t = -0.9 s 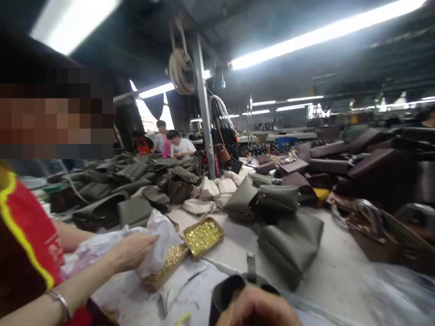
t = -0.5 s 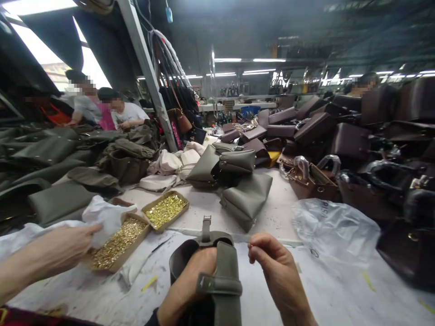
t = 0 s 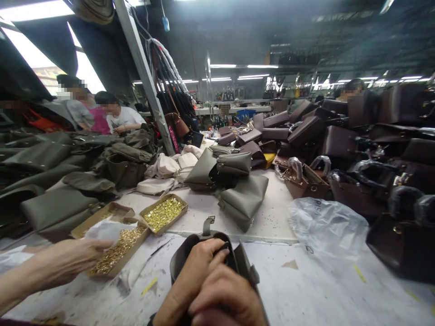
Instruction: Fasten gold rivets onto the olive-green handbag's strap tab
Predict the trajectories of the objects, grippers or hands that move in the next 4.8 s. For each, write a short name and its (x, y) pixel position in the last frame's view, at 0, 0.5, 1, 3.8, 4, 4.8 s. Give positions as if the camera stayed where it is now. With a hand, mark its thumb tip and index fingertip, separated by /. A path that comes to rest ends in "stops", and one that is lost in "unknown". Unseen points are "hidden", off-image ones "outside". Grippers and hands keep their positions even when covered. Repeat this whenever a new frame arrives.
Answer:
olive-green handbag with buckle strap: (211, 276) (221, 290) (226, 285) hidden hidden hidden
small gold rivet: (239, 245) (231, 249) (236, 246) hidden hidden hidden
gold rivet post: hidden hidden hidden hidden (99, 212) (232, 263)
right hand: (198, 325)/(189, 320) (234, 252)/(232, 248) (238, 246)/(238, 243) (100, 220)/(105, 219) (102, 213)/(103, 213) (231, 264)/(233, 264)

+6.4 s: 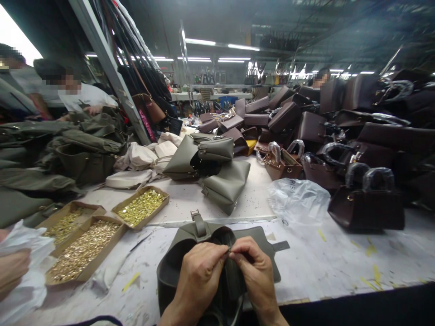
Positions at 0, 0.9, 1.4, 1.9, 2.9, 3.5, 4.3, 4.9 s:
olive-green handbag with buckle strap: (217, 283) (208, 281) (209, 281) (206, 284) (210, 285) (215, 282) (196, 285) (197, 284)
gold rivet post: (229, 252) (222, 250) (218, 249) (218, 246) (216, 236) hidden hidden hidden
left hand: (224, 253)/(231, 252) (191, 248)/(199, 235) (191, 241)/(198, 236) (196, 235)/(201, 231) (196, 238)/(197, 231) (198, 227)/(191, 238) (192, 229)/(186, 240) (193, 229)/(188, 240)
right hand: (231, 253)/(232, 257) (233, 248)/(230, 246) (225, 252)/(222, 254) (225, 243)/(224, 245) (220, 231)/(221, 234) (208, 235)/(210, 237) (199, 235)/(194, 240) (199, 236)/(194, 239)

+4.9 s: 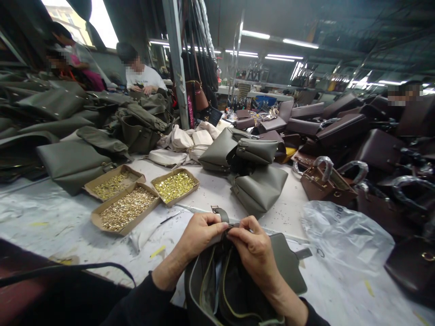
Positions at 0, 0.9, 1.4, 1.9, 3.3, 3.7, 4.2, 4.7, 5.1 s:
olive-green handbag with buckle strap: (226, 283) (225, 284) (226, 282) (229, 281) (231, 276) (232, 272) (226, 270) (219, 269) (217, 268)
left hand: (229, 225)/(221, 234) (230, 226)/(223, 234) (230, 226)/(224, 234) (231, 227)/(225, 233) (227, 222)/(220, 226) (228, 222)/(217, 225) (223, 223)/(215, 227) (219, 224)/(216, 224) (216, 225)/(211, 224)
right hand: (232, 233)/(226, 234) (231, 233)/(228, 235) (231, 233)/(230, 236) (233, 233)/(239, 237) (227, 227)/(226, 219) (226, 228)/(226, 221) (225, 231)/(227, 221) (222, 233)/(226, 224) (220, 235)/(223, 225)

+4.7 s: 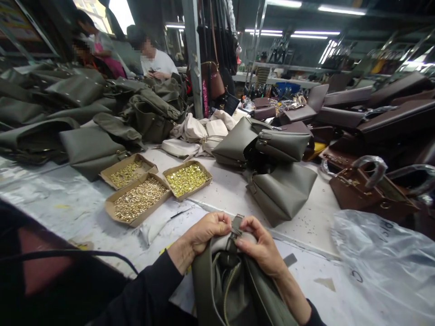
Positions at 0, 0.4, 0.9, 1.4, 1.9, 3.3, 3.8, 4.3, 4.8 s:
olive-green handbag with buckle strap: (232, 285) (230, 282) (228, 283) (239, 291) (243, 292) (239, 287) (239, 293) (246, 295) (250, 290)
left hand: (235, 230)/(229, 227) (231, 232)/(224, 227) (233, 230)/(228, 227) (228, 242)/(237, 238) (235, 244)/(238, 236) (226, 236)/(232, 237) (226, 235)/(229, 227) (243, 245)/(236, 238) (246, 236)/(235, 237)
right hand: (237, 242)/(242, 230) (235, 243)/(238, 230) (234, 241)/(240, 229) (240, 240)/(246, 229) (241, 240)/(244, 231) (237, 240)/(239, 231) (237, 242)/(241, 232) (246, 240)/(245, 237) (250, 241)/(247, 234)

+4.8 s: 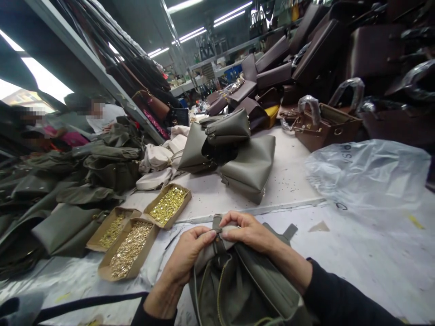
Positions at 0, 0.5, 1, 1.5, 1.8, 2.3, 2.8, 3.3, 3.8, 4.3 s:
olive-green handbag with buckle strap: (237, 281) (237, 285) (238, 287) (236, 293) (238, 296) (240, 293) (238, 295) (243, 299) (245, 300) (243, 296)
left hand: (219, 233)/(215, 239) (222, 241)/(219, 237) (222, 243)/(222, 239) (218, 242)/(219, 234) (218, 244)/(220, 237) (217, 243)/(220, 236) (219, 244)/(220, 240) (218, 244)/(221, 244) (218, 248)/(220, 241) (216, 253)/(219, 245)
right hand: (223, 236)/(221, 230) (221, 235)/(223, 239) (223, 236)/(226, 239) (223, 247)/(222, 244) (225, 248)/(221, 245) (223, 248)/(218, 239) (224, 244)/(223, 248) (228, 241)/(220, 231) (230, 243)/(222, 237) (227, 248)/(220, 255)

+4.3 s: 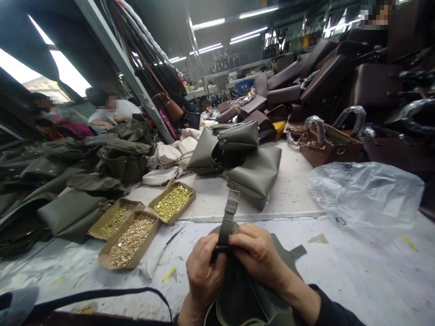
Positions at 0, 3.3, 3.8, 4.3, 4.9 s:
olive-green handbag with buckle strap: (245, 290) hidden hidden (205, 255) (239, 279)
gold rivet cap: hidden hidden (126, 238) (124, 219) (217, 244)
right hand: (233, 244)/(225, 249) (134, 239)/(136, 242) (119, 236)/(133, 232) (111, 218)/(132, 213) (216, 241)/(219, 242)

